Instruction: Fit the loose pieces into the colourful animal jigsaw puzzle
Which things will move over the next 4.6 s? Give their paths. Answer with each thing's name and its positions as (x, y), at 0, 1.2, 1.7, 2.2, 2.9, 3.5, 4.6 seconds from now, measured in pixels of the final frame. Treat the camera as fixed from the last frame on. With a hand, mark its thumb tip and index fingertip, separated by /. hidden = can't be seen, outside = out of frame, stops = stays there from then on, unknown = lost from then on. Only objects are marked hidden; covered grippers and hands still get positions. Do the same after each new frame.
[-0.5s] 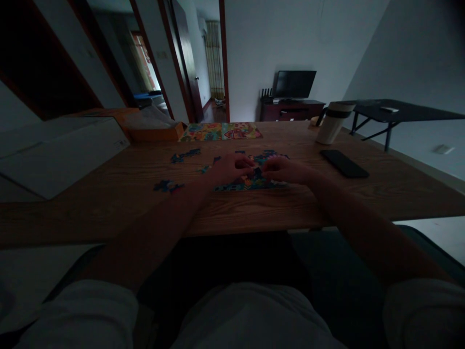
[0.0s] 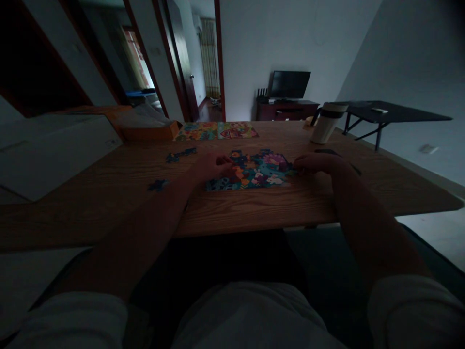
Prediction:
navy corner puzzle piece: hidden hidden hidden hidden hidden (192, 149) (251, 169)
left hand: (231, 166)/(231, 166) (176, 142)/(177, 139) (179, 164)/(174, 153) (181, 165)/(179, 158) unknown
right hand: (293, 168)/(297, 173) (289, 159)/(295, 166) (287, 164)/(293, 170) (283, 167)/(292, 171) (281, 167)/(292, 171) (280, 167)/(287, 170) (256, 170)/(258, 176)

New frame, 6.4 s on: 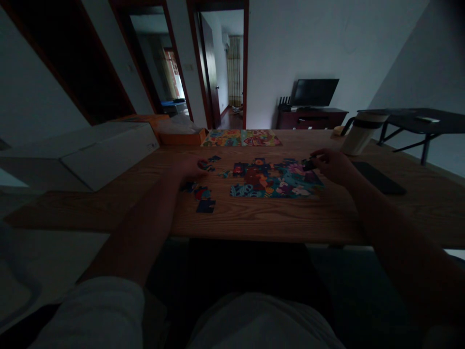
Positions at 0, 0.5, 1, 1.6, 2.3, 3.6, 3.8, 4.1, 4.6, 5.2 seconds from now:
partly assembled animal jigsaw: (271, 179) (271, 179) (271, 179) (271, 179) (271, 179) (270, 179) (269, 179) (270, 179) (269, 180) (268, 189)
navy corner puzzle piece: (310, 165) (312, 160) (315, 158) (314, 156) (314, 156) (314, 154) (316, 153) (316, 154) (316, 154) (310, 159)
dark patterned puzzle piece: (208, 168) (209, 167) (278, 154) (289, 159) (291, 158) (289, 163) stops
left hand: (207, 174)/(208, 165) (210, 172)/(208, 160) (275, 162)/(274, 154) (276, 162)/(281, 162) (281, 161)/(281, 162) unknown
right hand: (311, 160)/(310, 158) (315, 156)/(313, 154) (317, 154)/(316, 151) (316, 153)/(314, 150) (317, 152)/(314, 149) (317, 151)/(312, 147) (320, 152)/(315, 148) (319, 153)/(315, 148) (320, 152)/(316, 148) (307, 155)/(304, 157)

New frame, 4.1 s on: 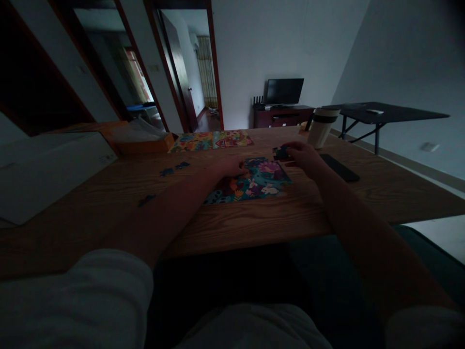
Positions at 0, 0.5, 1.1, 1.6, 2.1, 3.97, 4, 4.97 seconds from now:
partly assembled animal jigsaw: (243, 181) (243, 183) (241, 193) (242, 193) (242, 193) (242, 193) (242, 193) (242, 189)
navy corner puzzle piece: (280, 153) (279, 153) (273, 159) (270, 165) (270, 167) (253, 169) stops
left hand: (248, 172)/(243, 172) (244, 173)/(246, 173) (235, 176)/(235, 172) (192, 168)/(192, 167) (192, 169)/(193, 168) (171, 173)/(170, 174) (169, 173)/(169, 175) (173, 178)/(170, 166)
right hand: (285, 152)/(282, 147) (286, 150)/(282, 147) (276, 154)/(274, 156) (273, 160)/(270, 161) (275, 167)/(271, 163) (273, 167)/(273, 161) (271, 167)/(272, 160) (254, 211)/(234, 181)

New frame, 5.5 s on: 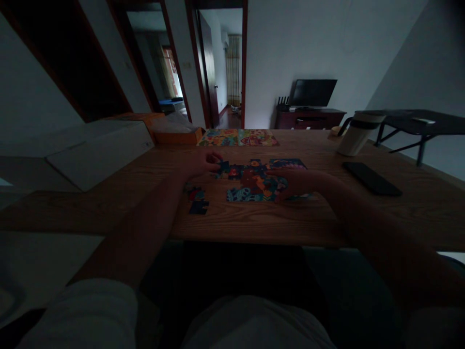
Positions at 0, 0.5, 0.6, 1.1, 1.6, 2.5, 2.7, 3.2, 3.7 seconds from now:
dark blue puzzle piece: (223, 167) (229, 173) (230, 173) (246, 170) (263, 162) (273, 166) (273, 166) (273, 162) (271, 160)
left hand: (218, 168)/(221, 161) (225, 172)/(227, 168) (225, 173)/(227, 168) (239, 172)/(237, 170) (251, 172)/(247, 171) (230, 163)/(229, 164) (230, 163)/(228, 164) (228, 162)/(228, 162) (227, 169)/(226, 169)
right hand: (277, 201)/(267, 172) (277, 202)/(266, 174) (277, 201)/(266, 174) (273, 178)/(264, 164) (270, 163)/(268, 167) (278, 167)/(270, 163) (278, 167)/(269, 164) (279, 162)/(273, 160) (276, 157)/(273, 156)

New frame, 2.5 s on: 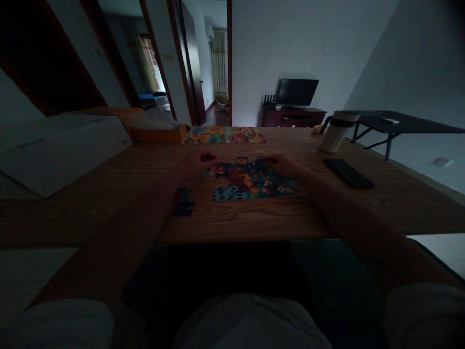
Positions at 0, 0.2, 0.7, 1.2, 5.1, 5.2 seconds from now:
light teal leafy puzzle piece: (206, 174) (206, 174) (206, 174) (209, 174) (193, 186) (194, 183)
left hand: (217, 162)/(215, 163) (216, 162)/(215, 163) (214, 161)/(214, 161) (214, 169)/(212, 168) (185, 167)/(189, 165) unknown
right hand: (265, 165)/(257, 161) (265, 165)/(257, 162) (266, 160)/(260, 159) (262, 155)/(260, 154) (191, 198)/(196, 193) (187, 191)/(192, 183)

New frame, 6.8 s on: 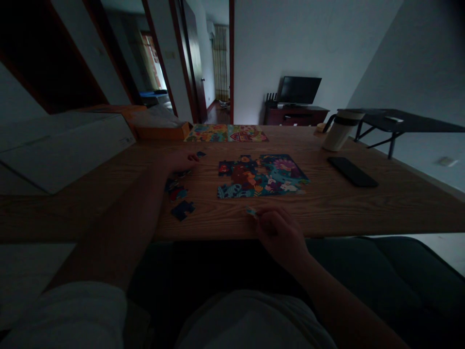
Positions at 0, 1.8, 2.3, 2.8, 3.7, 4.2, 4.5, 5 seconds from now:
light teal leafy puzzle piece: (251, 212) (283, 151) (307, 162) (304, 185) stops
right hand: (260, 222)/(261, 225) (287, 153)/(285, 153) (306, 163)/(305, 163) (313, 194)/(306, 193) (308, 193)/(299, 188) (307, 194)/(297, 189) (322, 182)/(315, 172) (327, 178)/(322, 173)

